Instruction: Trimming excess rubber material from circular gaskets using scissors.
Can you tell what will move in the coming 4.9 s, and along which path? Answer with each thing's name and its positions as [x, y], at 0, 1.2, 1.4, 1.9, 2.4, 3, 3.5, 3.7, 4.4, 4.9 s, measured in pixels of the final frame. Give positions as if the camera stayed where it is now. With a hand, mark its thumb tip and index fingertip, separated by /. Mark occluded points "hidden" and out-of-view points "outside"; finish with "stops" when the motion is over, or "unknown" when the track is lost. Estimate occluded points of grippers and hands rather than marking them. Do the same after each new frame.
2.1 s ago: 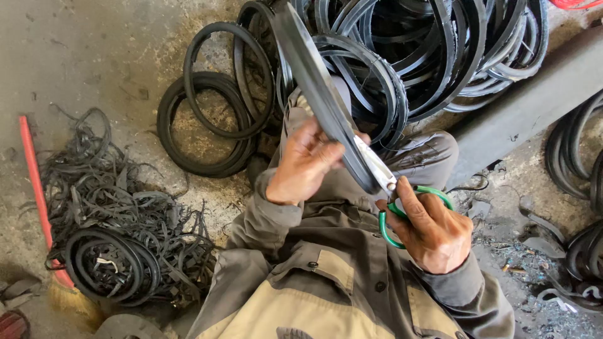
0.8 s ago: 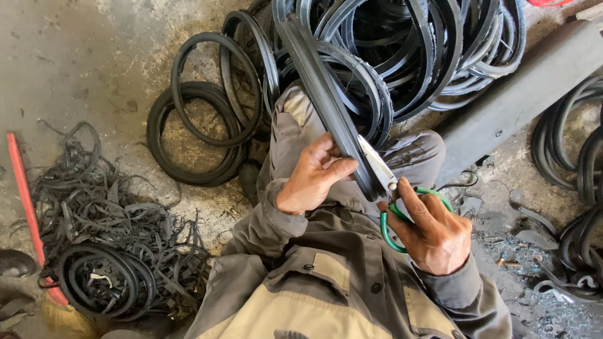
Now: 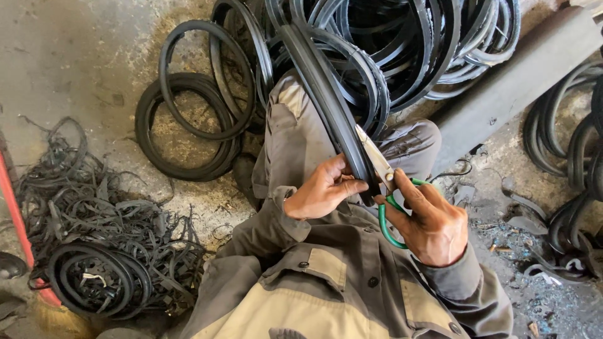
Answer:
black rubber ring gasket: [330, 108] [297, 86] [301, 86] [292, 86] [290, 86] [291, 89] [309, 93] [307, 96] [305, 96] [310, 102]
green-handled scissors: [390, 177] [393, 185] [383, 182] [377, 178] [373, 180] [370, 176] [371, 166] [376, 161] [376, 173] [373, 168]
left hand: [365, 186]/[370, 175] [286, 95]/[301, 76] [291, 101]/[306, 76] [291, 107]/[303, 80] [278, 101]/[293, 77] [288, 107]/[300, 82] [320, 129]/[328, 106] [322, 135]/[330, 110] [324, 133]/[332, 111] [334, 149]/[341, 125]
right hand: [381, 205]/[398, 168] [387, 206]/[405, 175] [374, 201]/[393, 172] [371, 199]/[388, 169] [367, 199]/[383, 169] [364, 197]/[379, 165] [365, 191]/[381, 156] [366, 189]/[386, 152] [370, 197]/[386, 164] [367, 193]/[382, 159]

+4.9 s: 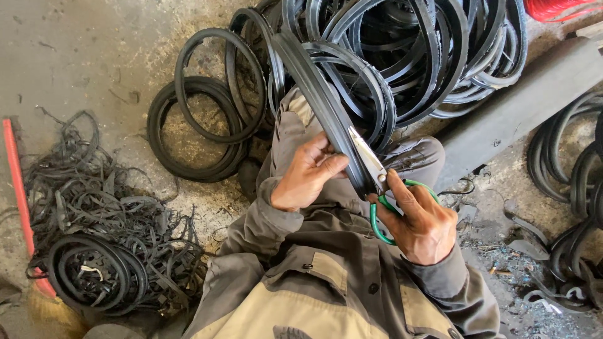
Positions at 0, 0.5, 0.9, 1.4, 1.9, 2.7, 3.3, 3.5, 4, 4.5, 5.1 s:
black rubber ring gasket: [325, 113] [328, 119] [328, 125] [315, 117] [318, 120] [324, 125] [332, 136] [333, 139] [318, 130] [312, 114] [324, 119]
green-handled scissors: [382, 178] [382, 174] [376, 176] [388, 197] [389, 198] [385, 190] [386, 184] [385, 183] [386, 204] stops
left hand: [345, 158]/[352, 137] [355, 179]/[364, 166] [334, 149]/[347, 135] [308, 129]/[327, 110] [323, 136]/[338, 128] [342, 162]/[349, 149] [360, 192]/[370, 183] [367, 204]/[379, 192] [295, 132]/[323, 120] [301, 129]/[322, 118] [326, 144]/[341, 133]
right hand: [375, 203]/[392, 170] [375, 203]/[391, 167] [371, 202]/[386, 168] [378, 216]/[399, 186] [382, 221]/[399, 189] [379, 214]/[394, 182] [380, 215]/[394, 176] [381, 215]/[394, 177] [380, 225]/[396, 191] [379, 225]/[395, 194] [382, 229]/[401, 195]

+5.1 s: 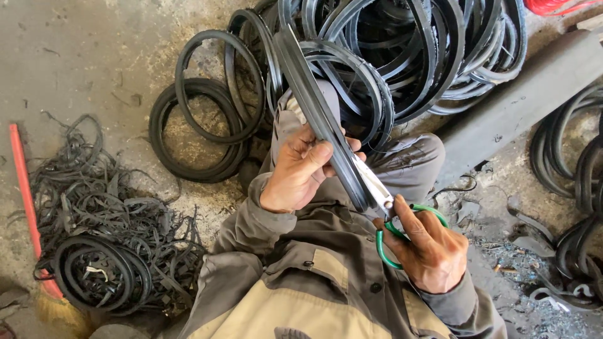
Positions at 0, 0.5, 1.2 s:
black rubber ring gasket: [322, 120] [340, 129] [312, 114]
green-handled scissors: [389, 204] [394, 193] [394, 197]
left hand: [325, 145]/[339, 134] [358, 181]/[367, 170] [296, 126]/[311, 104]
right hand: [381, 230]/[400, 197] [384, 219]/[406, 185] [381, 219]/[405, 187]

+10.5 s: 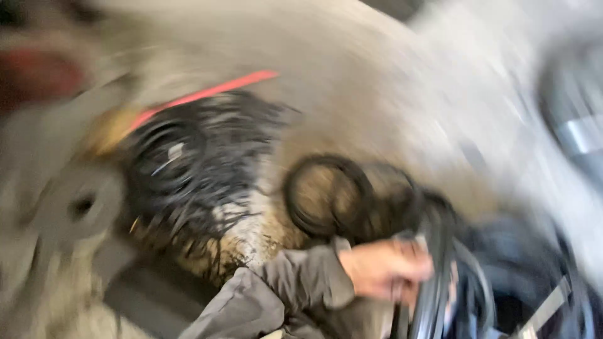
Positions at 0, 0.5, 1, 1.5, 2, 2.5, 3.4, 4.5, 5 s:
black rubber ring gasket: [433, 278] [450, 278] [443, 278] [437, 275] [436, 275] [433, 283] [413, 295] [449, 266] [446, 262]
left hand: [419, 269]/[421, 279] [443, 274]/[455, 281] [438, 290]/[448, 295] [435, 284]/[442, 290] [433, 286]/[441, 292] [429, 302]/[435, 306] outside [446, 274]/[458, 266] [445, 265]/[453, 258]

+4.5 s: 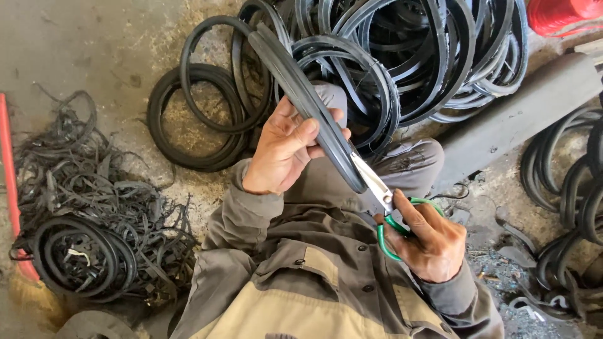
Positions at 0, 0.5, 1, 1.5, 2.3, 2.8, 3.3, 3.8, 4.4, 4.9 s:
black rubber ring gasket: [309, 108] [305, 107] [305, 106] [329, 111] [326, 119] [326, 126] [332, 133] [353, 161] [307, 113] [309, 101]
green-handled scissors: [388, 200] [383, 198] [380, 193] [381, 176] [389, 189] [384, 184] [388, 179] [383, 173] [378, 179] [385, 198]
left hand: [313, 122]/[319, 93] [301, 116]/[309, 91] [312, 121]/[315, 92] [349, 161]/[351, 133] [339, 149]/[343, 121] [352, 173]/[355, 146] [364, 198]/[373, 178] [377, 247]/[388, 221] [309, 141]/[321, 111] [310, 118]/[324, 93]
right hand: [382, 221]/[399, 191] [378, 220]/[395, 189] [374, 216]/[390, 183] [377, 203]/[393, 169] [382, 213]/[398, 181] [379, 211]/[395, 177] [385, 210]/[398, 172] [380, 206]/[388, 170] [366, 209]/[383, 172] [377, 218]/[398, 188]

